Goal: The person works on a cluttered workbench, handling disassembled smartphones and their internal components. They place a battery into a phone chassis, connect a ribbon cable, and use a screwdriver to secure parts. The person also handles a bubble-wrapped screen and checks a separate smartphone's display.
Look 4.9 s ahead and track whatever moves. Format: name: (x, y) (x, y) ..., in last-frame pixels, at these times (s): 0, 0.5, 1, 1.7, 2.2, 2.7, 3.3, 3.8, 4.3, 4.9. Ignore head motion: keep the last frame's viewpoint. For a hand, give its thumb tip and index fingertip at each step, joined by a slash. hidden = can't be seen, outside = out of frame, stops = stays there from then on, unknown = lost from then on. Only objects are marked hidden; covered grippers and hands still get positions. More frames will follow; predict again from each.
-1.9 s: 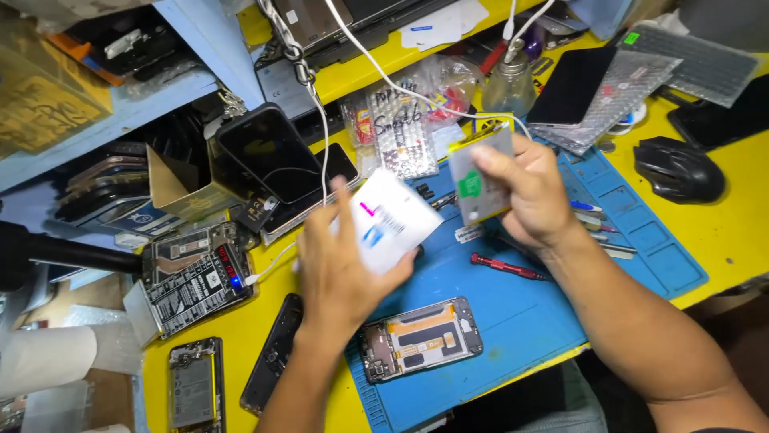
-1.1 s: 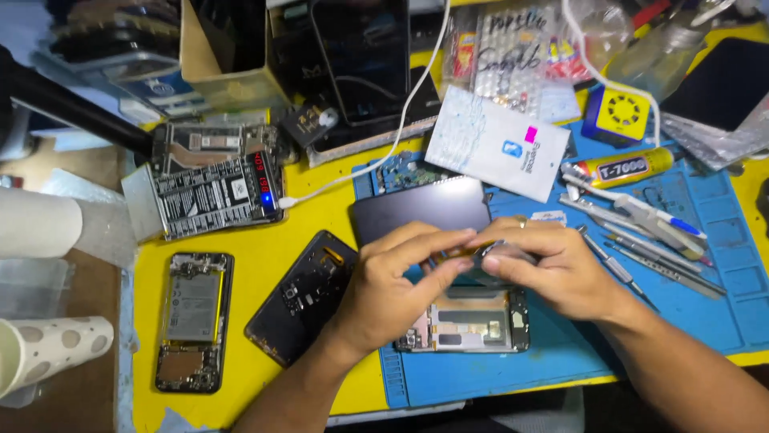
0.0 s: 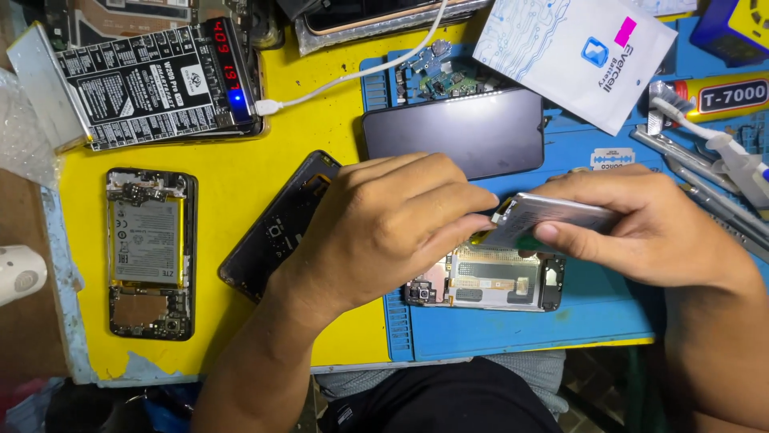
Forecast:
silver phone battery with green sticker: (547, 224) (548, 233) (533, 209) (516, 269) (505, 280) (504, 284) (504, 282) (500, 282) (502, 278) (502, 201)
open phone chassis with copper shield: (484, 280) (484, 280) (484, 280) (482, 288) (482, 280) (480, 280) (479, 280) (481, 280) (482, 276) (490, 161)
left hand: (495, 213)/(484, 207) (497, 219)/(483, 220) (453, 232)/(443, 217) (481, 239)/(466, 241) (482, 231)/(476, 232) (486, 233)/(475, 233) (482, 231)/(476, 233) (483, 232)/(476, 231) (421, 313)/(449, 244) (486, 191)/(413, 21)
right hand: (543, 236)/(515, 212) (546, 236)/(523, 219) (562, 205)/(529, 180) (539, 270)/(518, 247) (516, 272)/(497, 245) (506, 272)/(491, 247) (509, 270)/(503, 243) (504, 273)/(505, 244) (501, 282)/(526, 232) (532, 176)/(526, 154)

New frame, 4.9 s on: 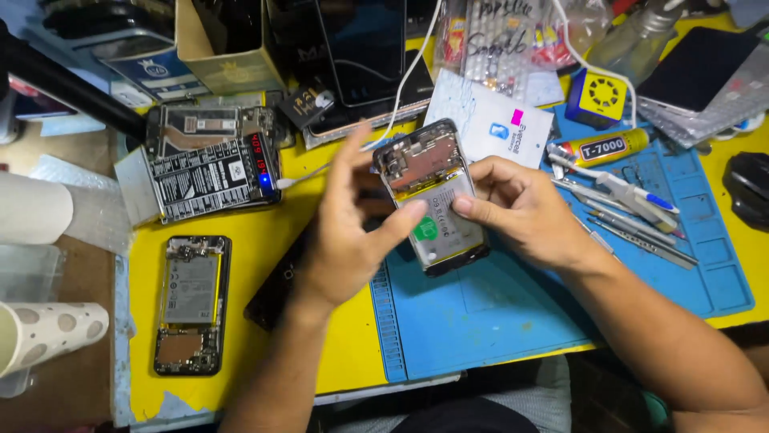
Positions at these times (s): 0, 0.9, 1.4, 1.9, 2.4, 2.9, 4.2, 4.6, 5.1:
silver phone battery with green sticker: (440, 220) (462, 250) (465, 253) (488, 266) (484, 269) (437, 247) (488, 280) stops
open phone chassis with copper shield: (430, 197) (462, 224) (463, 228) (489, 243) (487, 243) (437, 228) (479, 282) stops
bubble wrap sleeve marked Y15: (685, 126) (685, 126) (685, 126) (685, 126) (685, 126) (685, 126) (688, 114) outside (409, 163)
bubble wrap sleeve with red marking: (739, 108) (739, 108) (739, 108) (739, 108) (739, 108) (739, 108) (758, 89) outside (476, 175)
left hand: (420, 208)/(369, 124) (463, 239)/(457, 227) (464, 243)/(458, 226) (480, 258)/(479, 245) (477, 259)/(483, 235) (457, 237)/(443, 234) outside (504, 267)/(512, 277) (446, 202)/(446, 190)
right hand: (460, 205)/(456, 193) (492, 213)/(504, 216) (498, 242)/(501, 231) (479, 258)/(475, 246) (478, 255)/(469, 245) (474, 235)/(458, 217) (751, 80)/outside outside (490, 186)/(504, 144)

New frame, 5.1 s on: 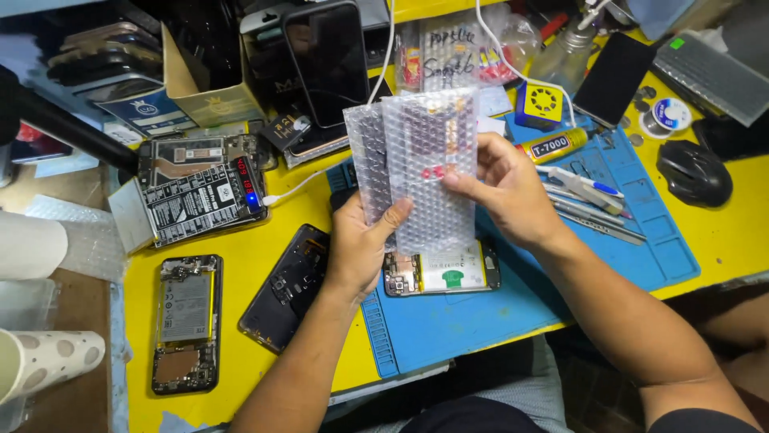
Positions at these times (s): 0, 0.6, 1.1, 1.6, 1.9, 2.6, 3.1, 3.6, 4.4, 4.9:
bubble wrap sleeve marked Y15: (375, 168) (402, 175) (369, 214) (409, 231) (419, 236) (436, 253) (424, 234) (456, 75) stops
bubble wrap sleeve with red marking: (431, 171) (498, 149) (600, 111) (640, 89) (624, 71) stops
replacement screen with orange ribbon cable: (375, 168) (405, 178) (369, 215) (410, 231) (419, 239) (436, 253) (544, 120) (568, 62) (459, 224) (477, 238)
left hand: (408, 195)/(407, 186) (392, 193)/(407, 192) (373, 213)/(406, 222) (398, 212)/(444, 198) (398, 231)/(470, 241) (422, 229)/(488, 261) (396, 225)/(458, 251) (445, 129)/(473, 64) (428, 220)/(430, 230) (456, 240)/(452, 266)
right hand: (444, 180)/(453, 143) (521, 135)/(518, 124) (634, 109)/(618, 89) (664, 93)/(672, 66) (571, 129)/(568, 124) (491, 212)/(477, 198) (603, 82)/(599, 84) (607, 94)/(590, 48) (500, 205)/(431, 222) (517, 221)/(442, 248)

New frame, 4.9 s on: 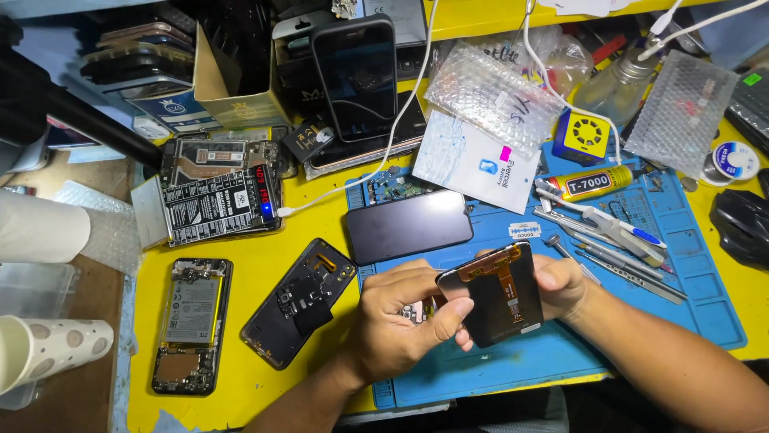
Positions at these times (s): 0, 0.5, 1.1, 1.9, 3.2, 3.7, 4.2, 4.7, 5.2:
silver phone battery with green sticker: (476, 306) (476, 306) (476, 306) (472, 319) (448, 303) stops
open phone chassis with copper shield: (421, 310) (421, 310) (421, 310) (448, 316) (447, 321) (447, 318) (452, 319) (453, 321) (454, 326)
replacement screen with orange ribbon cable: (495, 295) (503, 288) (596, 218) (566, 244) (531, 301) (511, 287) (499, 287) stops
left hand: (471, 298)/(464, 325) (458, 295)/(457, 273) (450, 333)/(461, 276) (482, 353)/(474, 299) (426, 323)/(427, 336) (425, 325)/(425, 338) (412, 337)/(417, 327) stops
right hand: (543, 282)/(456, 295) (553, 283)/(457, 282) (665, 239)/(538, 210) (610, 301)/(514, 218) (540, 336)/(513, 281) (442, 332)/(433, 321) (437, 331)/(423, 316) (440, 331)/(423, 318) (440, 332)/(428, 319)

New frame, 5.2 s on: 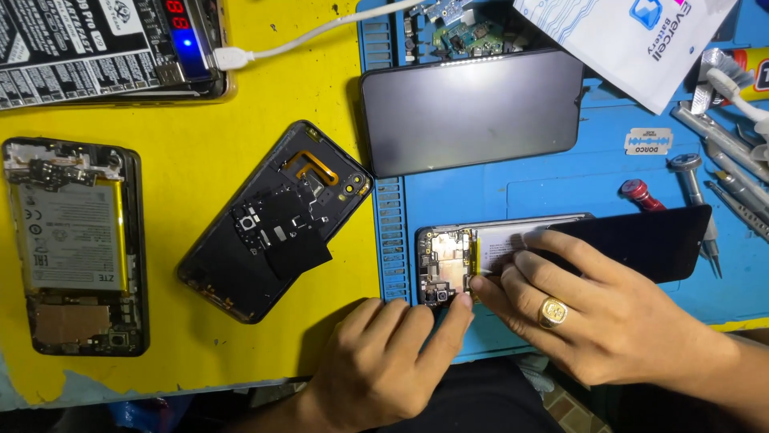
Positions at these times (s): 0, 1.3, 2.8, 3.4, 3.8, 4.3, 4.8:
open phone chassis with copper shield: (483, 259) (476, 254) (466, 263) (461, 259) (460, 261) (492, 281) (497, 275)
replacement screen with orange ribbon cable: (627, 248) (617, 245) (605, 263) stops
left hand: (461, 312)/(467, 300) (416, 311)/(413, 295) (426, 311)/(426, 291) (430, 310)/(425, 287) (427, 306)/(422, 291) (452, 293)/(454, 279) (473, 319)/(471, 273)
right hand: (503, 306)/(485, 283) (493, 301)/(470, 278) (484, 281)/(475, 258) (489, 291)/(474, 261) (481, 282)/(469, 260) (555, 270)/(523, 235) (647, 179)/(641, 166)

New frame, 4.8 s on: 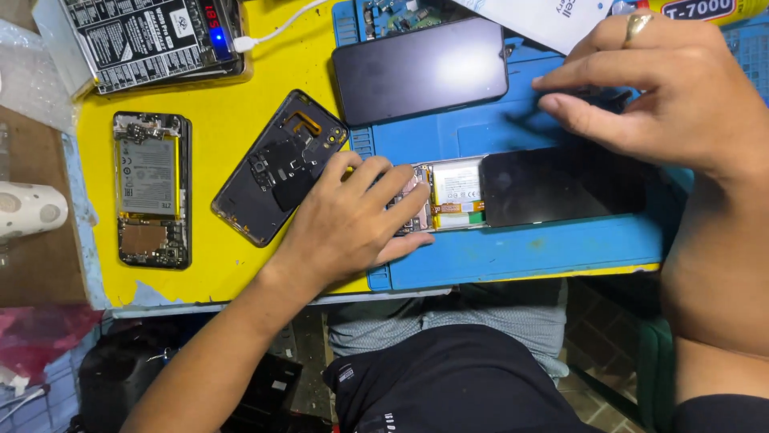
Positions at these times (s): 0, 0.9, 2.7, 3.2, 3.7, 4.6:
left hand: (432, 238)/(419, 190) (425, 236)/(437, 166) (428, 229)/(455, 176) (429, 228)/(458, 175) (442, 228)/(470, 176) (442, 232)/(475, 175)
right hand: (544, 98)/(540, 89) (583, 51)/(581, 49) unknown

